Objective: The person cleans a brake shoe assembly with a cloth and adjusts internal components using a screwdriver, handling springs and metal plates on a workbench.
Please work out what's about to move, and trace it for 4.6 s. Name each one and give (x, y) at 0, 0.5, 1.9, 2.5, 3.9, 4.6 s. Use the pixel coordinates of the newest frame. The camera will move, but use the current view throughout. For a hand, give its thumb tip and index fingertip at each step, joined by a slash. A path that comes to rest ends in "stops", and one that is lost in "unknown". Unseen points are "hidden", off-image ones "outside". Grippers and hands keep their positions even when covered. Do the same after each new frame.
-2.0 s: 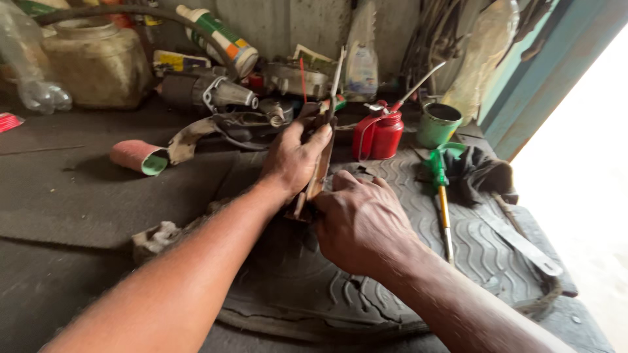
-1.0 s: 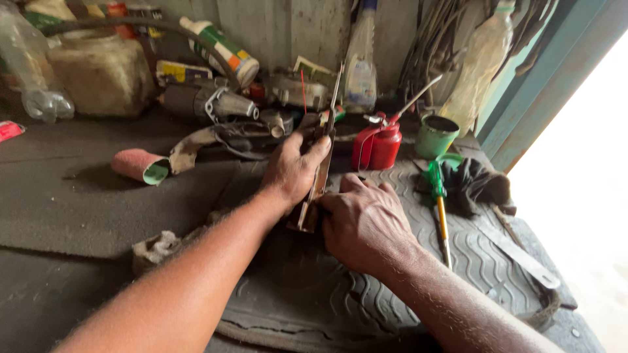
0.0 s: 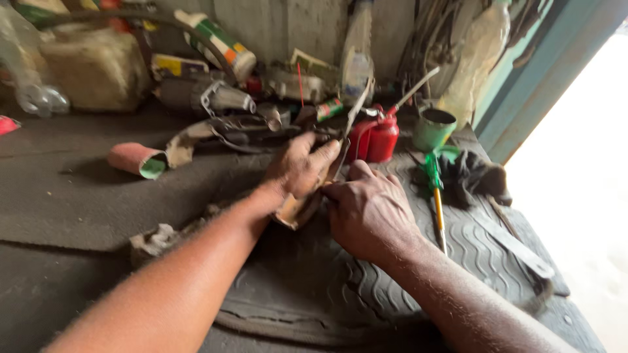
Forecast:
right hand: (329, 208)/(321, 193) (331, 210)/(321, 191) (329, 214)/(315, 193) (327, 199)/(320, 188) (339, 212)/(322, 188) (347, 199)/(330, 185)

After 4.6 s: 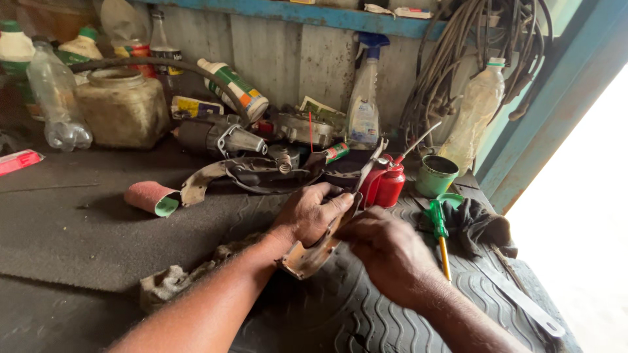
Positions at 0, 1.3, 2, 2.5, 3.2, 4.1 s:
left hand: (348, 197)/(343, 196) (354, 204)/(359, 216) (352, 202)/(353, 214) (354, 205)/(356, 215) (354, 205)/(357, 215) (352, 203)/(349, 218)
right hand: (354, 249)/(337, 234) (356, 257)/(340, 244) (359, 254)/(342, 241) (354, 263)/(336, 254) (362, 254)/(350, 247) (358, 254)/(350, 247)

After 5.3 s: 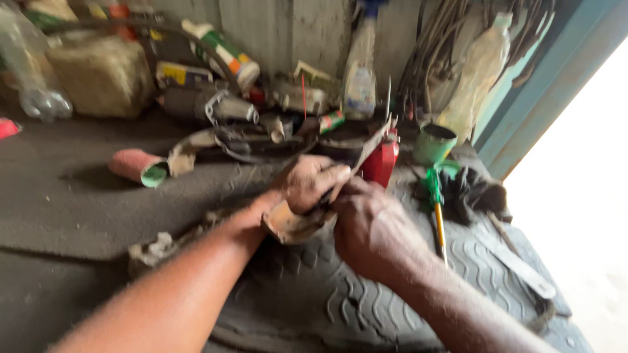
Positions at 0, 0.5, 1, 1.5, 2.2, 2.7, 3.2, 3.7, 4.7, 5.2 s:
right hand: (345, 221)/(338, 216) (344, 226)/(332, 217) (350, 218)/(342, 212) (344, 226)/(333, 218) (352, 217)/(341, 208) (343, 226)/(336, 223) (345, 227)/(343, 221) (351, 220)/(332, 202) (348, 226)/(333, 217) (346, 220)/(327, 205)

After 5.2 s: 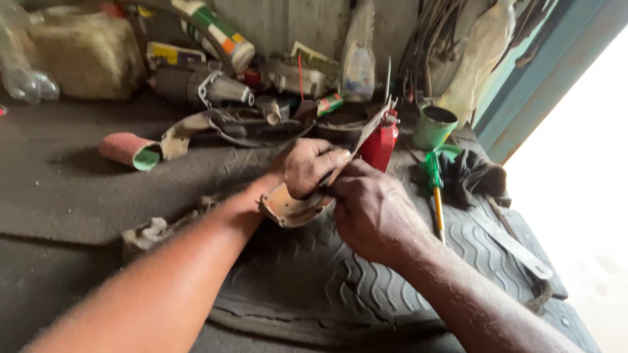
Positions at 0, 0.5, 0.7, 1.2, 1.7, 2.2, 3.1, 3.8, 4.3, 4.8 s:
small piece of sandpaper: hidden hidden hidden hidden hidden hidden hidden (364, 154) (342, 178) (338, 180)
left hand: (342, 155)/(340, 171) (346, 157)/(346, 170) (341, 156)/(343, 169) (342, 153)/(341, 171) (332, 146)/(340, 162) (333, 143)/(331, 167) (329, 141)/(330, 165) (329, 140)/(339, 150) (329, 139)/(332, 163) (328, 142)/(331, 165)
right hand: (344, 206)/(324, 191) (342, 213)/(325, 201) (345, 203)/(326, 184) (341, 202)/(335, 193) (351, 188)/(335, 165) (338, 206)/(324, 189) (350, 196)/(332, 190) (363, 173)/(364, 142) (343, 186)/(356, 183) (337, 185)/(351, 177)

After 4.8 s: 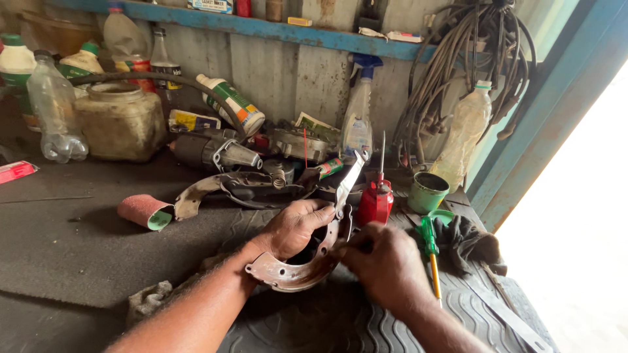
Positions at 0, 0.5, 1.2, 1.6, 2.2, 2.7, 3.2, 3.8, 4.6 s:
small piece of sandpaper: (341, 247) (344, 237) (337, 250) (332, 249) (323, 258) (312, 267) (321, 263) (321, 261) (302, 266)
left hand: (332, 210)/(334, 231) (330, 209)/(339, 220) (331, 209)/(340, 225) (332, 208)/(337, 226) (324, 203)/(332, 213) stops
right hand: (340, 253)/(353, 244) (345, 243)/(360, 241) (336, 255)/(348, 256) (336, 257)/(350, 256) (328, 262)/(342, 259) (313, 272)/(330, 268) (320, 265)/(333, 259) (317, 265)/(333, 262) (310, 274)/(322, 270)

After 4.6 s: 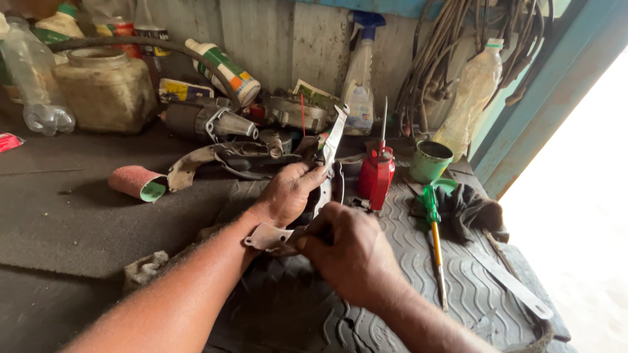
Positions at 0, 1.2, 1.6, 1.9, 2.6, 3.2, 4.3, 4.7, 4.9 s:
small piece of sandpaper: (297, 236) (293, 239) (280, 241) (286, 241) (285, 239) (292, 239) (314, 230) (322, 225) (327, 225)
left hand: (323, 169)/(329, 184) (323, 169)/(331, 179) (319, 170)/(329, 180) (321, 169)/(330, 178) (321, 169)/(332, 177) (321, 169)/(330, 179) (324, 172)/(334, 182) (325, 173)/(333, 187) (332, 177)/(338, 199)
right hand: (305, 244)/(318, 240) (294, 248)/(309, 240) (284, 246)/(300, 238) (288, 248)/(305, 240) (283, 246)/(300, 239) (292, 247)/(308, 241) (318, 235)/(333, 230) (323, 229)/(340, 224) (330, 228)/(347, 223)

